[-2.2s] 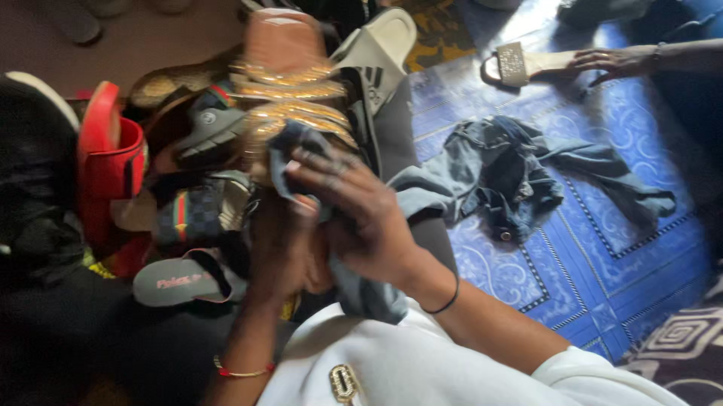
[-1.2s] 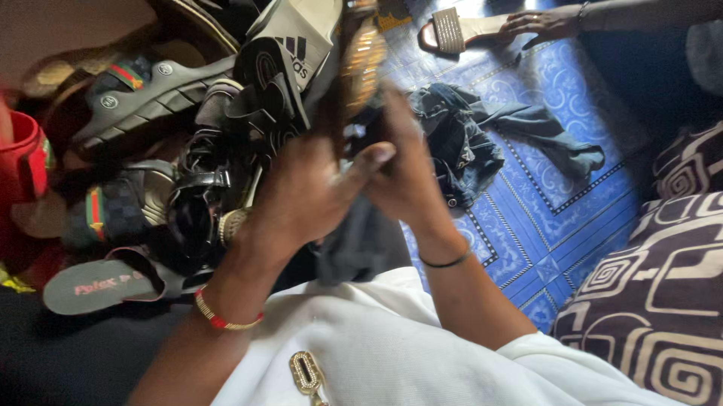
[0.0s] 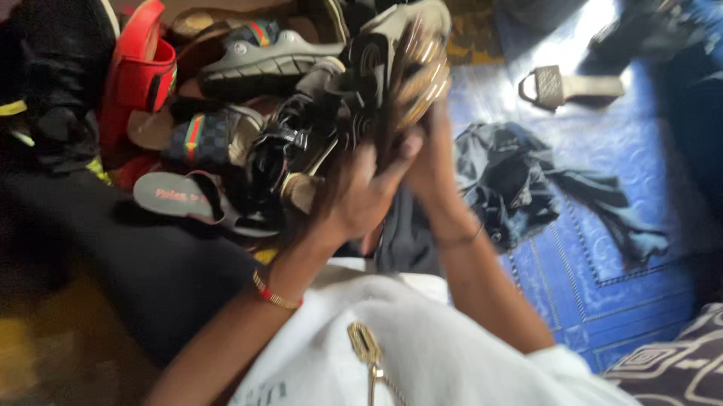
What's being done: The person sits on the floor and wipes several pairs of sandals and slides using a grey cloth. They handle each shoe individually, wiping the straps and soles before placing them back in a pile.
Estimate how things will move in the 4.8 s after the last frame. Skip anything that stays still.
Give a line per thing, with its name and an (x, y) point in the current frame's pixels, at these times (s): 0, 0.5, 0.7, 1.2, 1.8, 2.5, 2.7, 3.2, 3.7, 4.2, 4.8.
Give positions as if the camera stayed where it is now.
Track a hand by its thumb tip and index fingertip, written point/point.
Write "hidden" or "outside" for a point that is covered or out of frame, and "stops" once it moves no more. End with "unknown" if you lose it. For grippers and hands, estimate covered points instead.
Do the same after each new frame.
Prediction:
brown sandal with gold straps: (404, 101) (380, 105) (362, 115) (336, 150) (307, 201) (236, 91) (293, 63) (259, 138) (248, 141) (210, 159) (158, 84)
grey-blue denim cloth: (404, 220) (387, 224) (373, 233) (371, 244) (356, 325) (247, 248) (350, 303) (261, 215) (243, 251) (213, 257) (174, 173)
left hand: (410, 158)/(419, 131) (376, 148)/(381, 120) (354, 156)/(368, 119) (336, 188)/(343, 143) (272, 186)/(314, 133) (208, 137)/(217, 84) (320, 169)/(307, 123) (246, 156)/(292, 147) (210, 162)/(277, 148) (168, 164)/(247, 163) (109, 108)/(183, 88)
right hand: (401, 112)/(414, 69) (380, 103)/(383, 70) (362, 111)/(361, 78) (327, 130)/(342, 96) (294, 213)/(290, 152) (240, 317)/(240, 242) (256, 190)/(259, 122) (254, 253)/(240, 208) (234, 301)/(220, 241) (234, 305)/(210, 253) (178, 247)/(159, 169)

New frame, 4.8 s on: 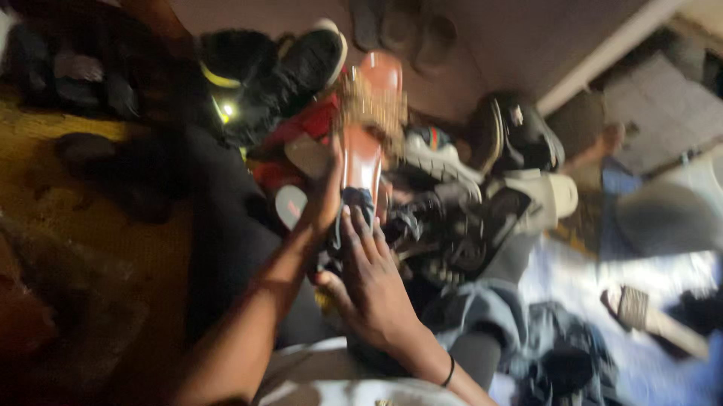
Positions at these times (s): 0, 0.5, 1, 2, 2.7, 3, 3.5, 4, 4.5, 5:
brown sandal with gold straps: (366, 147) (368, 129) (399, 138) (471, 181) (470, 219) (495, 221) (457, 225) (482, 218) (453, 233) (463, 181)
grey-blue denim cloth: (356, 220) (362, 207) (411, 195) (438, 277) (488, 250) (484, 273) (508, 258) (506, 248) (489, 261) (482, 184)
left hand: (330, 146)/(374, 155) (350, 138)/(381, 147) (389, 166)/(399, 167) (440, 207)/(439, 216) (461, 250)/(455, 258) (487, 242)/(481, 239) (448, 246)/(425, 258) (475, 242)/(474, 245) (458, 261)/(427, 261) (405, 207)/(418, 221)
right hand: (320, 275)/(347, 211) (337, 259)/(355, 204) (392, 215)/(413, 180) (462, 179)/(458, 178) (535, 181)/(559, 160) (535, 212)/(563, 181) (525, 224)/(559, 194) (520, 223)/(545, 190) (520, 216)/(540, 180) (456, 239)/(481, 195)

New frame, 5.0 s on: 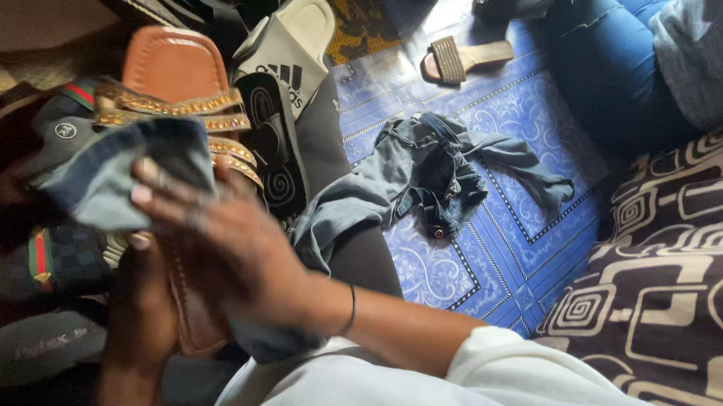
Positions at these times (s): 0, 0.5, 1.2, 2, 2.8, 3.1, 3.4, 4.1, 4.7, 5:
brown sandal with gold straps: (183, 135) (208, 160) (179, 226) (234, 220) (154, 161) (219, 189) (69, 124) (89, 119) (64, 131) (90, 130)
grey-blue denim cloth: (152, 180) (158, 168) (153, 151) (273, 206) (217, 165) (269, 200) (171, 214) (178, 206) (166, 240) (186, 248)
left hand: (140, 244)/(189, 222) (175, 242)/(204, 221) (189, 259)/(198, 249) (247, 280)/(255, 267) (197, 213)/(209, 194) (247, 224)/(256, 202) (79, 192)/(110, 168) (99, 202)/(142, 164) (113, 214)/(113, 199) (137, 205)/(115, 189)
right hand: (201, 265)/(159, 205) (197, 228)/(166, 174) (190, 213)/(151, 145) (252, 124)/(226, 74) (226, 220)/(199, 156) (248, 174)/(227, 109) (172, 304)/(159, 227) (188, 252)/(160, 184) (173, 266)/(131, 240) (180, 265)/(163, 236)

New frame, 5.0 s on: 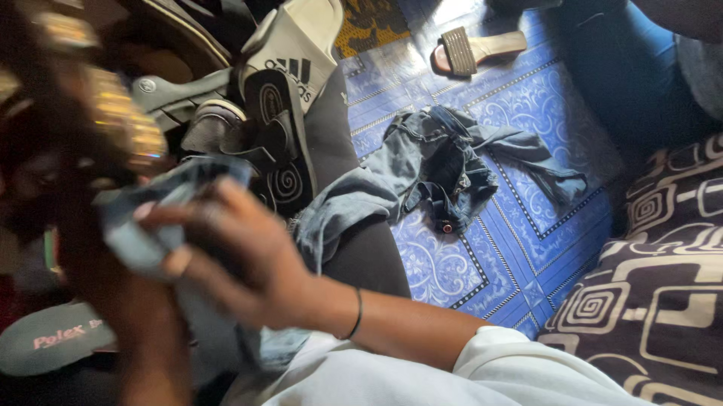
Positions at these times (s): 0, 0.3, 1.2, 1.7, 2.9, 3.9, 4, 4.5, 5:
brown sandal with gold straps: (96, 124) (87, 125) (118, 155) (112, 138) (162, 131) (179, 125) (207, 114) (62, 153) (167, 153)
grey-blue denim cloth: (192, 242) (175, 229) (180, 298) (201, 279) (232, 259) (207, 294) (241, 279) (157, 284) (238, 288)
left hand: (145, 199)/(123, 183) (137, 205)/(123, 188) (116, 234)/(163, 200) (138, 202)/(88, 168) (202, 227)/(166, 176) (194, 207)/(199, 186) (238, 227)/(244, 210) (109, 208)/(161, 162) (189, 215)/(204, 180)
right hand: (186, 259)/(169, 230) (180, 257)/(152, 234) (167, 311)/(133, 247) (204, 283)/(182, 245) (198, 169)/(182, 151) (216, 243)/(181, 232) (241, 192)/(211, 181) (155, 305)/(143, 259) (224, 232)/(197, 198)

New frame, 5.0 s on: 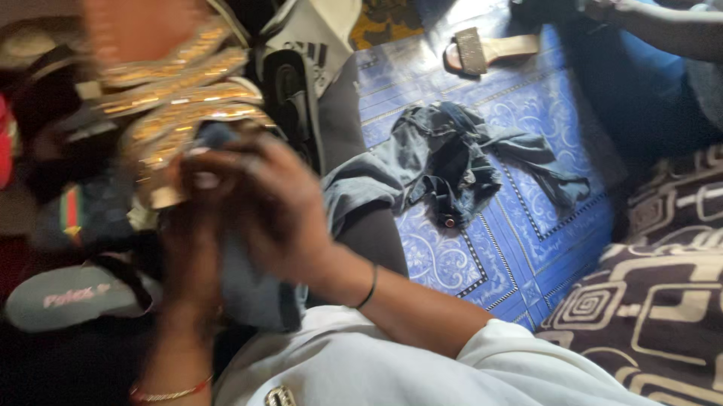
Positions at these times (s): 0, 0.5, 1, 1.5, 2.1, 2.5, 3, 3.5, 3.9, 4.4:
brown sandal with gold straps: (186, 118) (104, 131) (88, 130) (201, 126) (96, 124) (326, 147) (340, 155) (214, 132) (245, 84) (313, 132)
grey-blue denim cloth: (249, 248) (255, 225) (229, 251) (281, 226) (230, 262) (364, 249) (384, 256) (303, 262) (328, 274) (371, 250)
left hand: (205, 177)/(217, 150) (130, 161)/(140, 130) (128, 167)/(69, 128) (200, 166)/(190, 154) (110, 153)/(106, 149) (325, 193)/(301, 226) (341, 192)/(319, 207) (226, 169)/(211, 145) (244, 107)/(210, 108) (311, 174)/(272, 141)
right hand: (238, 194)/(215, 158) (245, 171)/(238, 128) (207, 246)/(204, 195) (282, 138)/(284, 94) (224, 224)/(213, 207) (397, 85)/(398, 85) (439, 89)/(435, 79) (294, 178)/(297, 145) (327, 156)/(344, 141) (406, 86)/(410, 62)

